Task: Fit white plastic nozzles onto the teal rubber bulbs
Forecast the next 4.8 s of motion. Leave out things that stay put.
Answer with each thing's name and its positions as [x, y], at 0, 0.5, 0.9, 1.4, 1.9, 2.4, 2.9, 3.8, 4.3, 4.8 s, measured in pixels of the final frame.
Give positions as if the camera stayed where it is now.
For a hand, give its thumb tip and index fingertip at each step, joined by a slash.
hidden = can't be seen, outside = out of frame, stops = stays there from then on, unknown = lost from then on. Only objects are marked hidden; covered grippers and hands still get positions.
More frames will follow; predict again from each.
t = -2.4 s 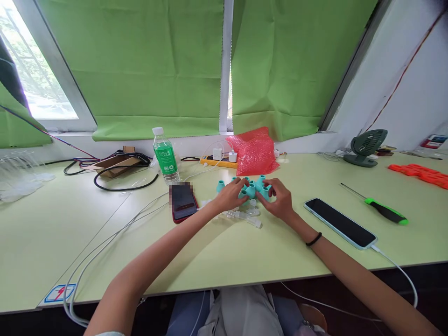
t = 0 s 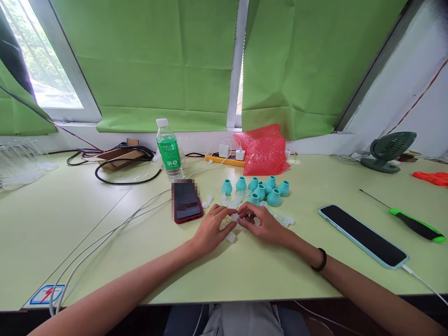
translucent plastic nozzle base: [235, 217] [231, 225] [251, 267] [237, 229] [238, 230] [237, 229] [237, 229] [238, 221] [236, 222] [235, 224]
left hand: [236, 224]/[238, 215] [235, 227]/[236, 222] [251, 264]/[256, 258] [235, 234]/[239, 226] [237, 235]/[240, 229] [237, 234]/[240, 225] [237, 233]/[236, 226] [238, 226]/[234, 222] [242, 227]/[239, 221] [245, 233]/[239, 223]
right hand: [240, 221]/[238, 216] [244, 214]/[238, 213] [247, 218]/[246, 212] [245, 221]/[242, 219] [245, 228]/[239, 227] [246, 232]/[238, 228] [243, 236]/[240, 231] [241, 227]/[238, 218] [242, 226]/[239, 221] [243, 228]/[238, 225]

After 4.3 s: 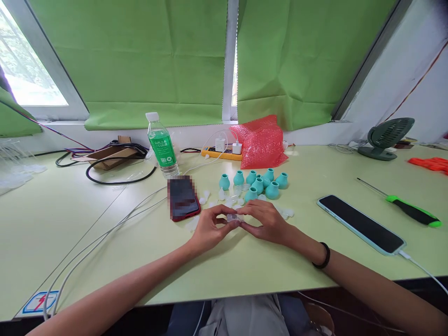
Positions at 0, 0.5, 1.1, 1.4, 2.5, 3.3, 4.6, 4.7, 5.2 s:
teal rubber bulb: [251, 194] [251, 194] [251, 194] [251, 196] [256, 214] [254, 220] [239, 217] [225, 224] [221, 220]
translucent plastic nozzle base: [234, 217] [233, 221] [232, 220] [233, 218] [235, 215] [237, 220] [224, 206] [222, 203] [229, 208]
left hand: [240, 223]/[238, 216] [244, 229]/[237, 219] [240, 228]/[237, 213] [239, 224]/[241, 212] [240, 218]/[242, 215] [240, 224]/[239, 226] [231, 211]/[229, 207] [230, 209]/[228, 206] [234, 212]/[233, 219]
right hand: [240, 222]/[237, 217] [242, 224]/[237, 221] [256, 195]/[256, 184] [248, 197]/[254, 192] [249, 216]/[248, 212] [247, 222]/[243, 218] [249, 206]/[248, 190] [251, 201]/[251, 191] [240, 214]/[237, 207]

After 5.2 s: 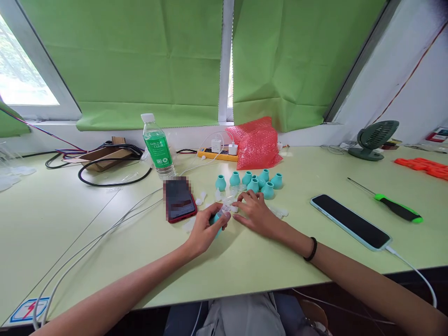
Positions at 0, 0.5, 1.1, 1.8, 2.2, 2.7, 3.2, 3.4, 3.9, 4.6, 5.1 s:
teal rubber bulb: [216, 220] [218, 220] [219, 224] [222, 231] [221, 229] [220, 226] [218, 223] [224, 188] [225, 173] stops
translucent plastic nozzle base: [225, 209] [227, 212] [230, 218] [231, 223] [230, 220] [228, 219] [226, 216] [234, 178] [225, 163] stops
white plastic nozzle tip: hidden [239, 203] [237, 213] [237, 218] [234, 218] [234, 215] [232, 212] [239, 171] [226, 158] stops
left hand: [230, 213]/[229, 220] [232, 216]/[231, 226] [236, 222]/[236, 224] [233, 226]/[231, 220] [232, 224]/[230, 215] [234, 223]/[233, 212] [233, 221]/[233, 210] [226, 219]/[224, 196] [234, 238]/[241, 236] [234, 242]/[239, 235] [236, 243]/[235, 242]
right hand: [235, 214]/[233, 207] [241, 209]/[239, 202] [239, 220]/[237, 209] [237, 223]/[242, 217] [235, 217]/[242, 219] [235, 213]/[239, 217] [234, 214]/[239, 213] [237, 165]/[244, 171] [223, 159]/[226, 162] [224, 158]/[227, 158] [214, 209]/[207, 203]

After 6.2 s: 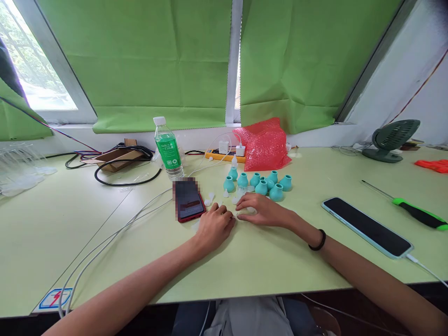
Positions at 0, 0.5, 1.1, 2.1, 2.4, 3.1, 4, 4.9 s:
left hand: [233, 219]/[230, 222] [234, 219]/[235, 216] [237, 225]/[242, 229] [235, 214]/[234, 210] [237, 212]/[235, 207] [238, 213]/[238, 209] [231, 215]/[241, 205] [234, 215]/[243, 208]
right hand: [241, 218]/[236, 213] [248, 212]/[244, 210] [249, 202]/[240, 194] [240, 214]/[234, 210] [240, 215]/[235, 204] [241, 218]/[233, 208] [242, 209]/[238, 214] [241, 211]/[235, 212]

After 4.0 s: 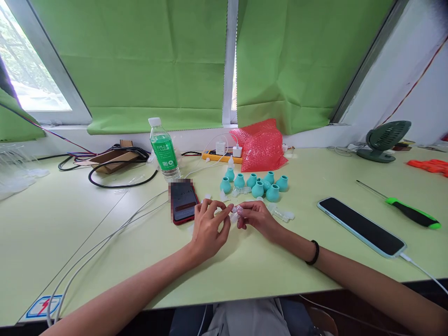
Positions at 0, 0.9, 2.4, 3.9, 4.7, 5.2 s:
teal rubber bulb: [273, 193] [273, 193] [273, 193] [252, 215] [256, 228] [237, 228]
translucent plastic nozzle base: [236, 212] [235, 212] [233, 212] [235, 216] [247, 240] [229, 212]
left hand: [227, 216]/[237, 207] [229, 217]/[239, 210] [229, 205]/[238, 212] [240, 222]/[240, 214] [244, 242]/[252, 235] [237, 215]/[237, 214]
right hand: [238, 211]/[234, 215] [237, 212]/[231, 214] [271, 192]/[277, 187] [243, 224]/[244, 220] [252, 249]/[250, 242] [243, 204]/[242, 194]

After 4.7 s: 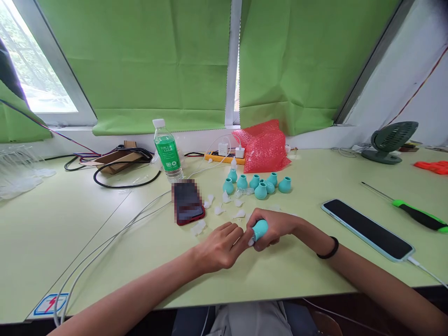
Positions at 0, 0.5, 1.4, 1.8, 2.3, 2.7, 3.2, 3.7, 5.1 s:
teal rubber bulb: [260, 230] [241, 229] [226, 220] [225, 222] [227, 225] [227, 226] [228, 226] [226, 223] [228, 231]
translucent plastic nozzle base: [251, 241] [233, 213] [234, 214] [234, 215] [237, 220] [236, 220] [236, 220] [235, 218] [236, 224]
left hand: [247, 243]/[256, 236] [241, 216]/[240, 215] [237, 216]/[241, 212] [237, 219]/[235, 212] [239, 224]/[239, 216] [237, 224]/[237, 216] [238, 225]/[238, 217] [239, 218]/[241, 218] [240, 228]/[239, 225]
right hand: [256, 250]/[253, 244] [246, 205]/[245, 195] [244, 213]/[237, 206] [246, 217]/[239, 209] [245, 216]/[237, 210] [241, 213]/[233, 204] [239, 212]/[235, 210] [250, 218]/[243, 212] [247, 220]/[242, 224]

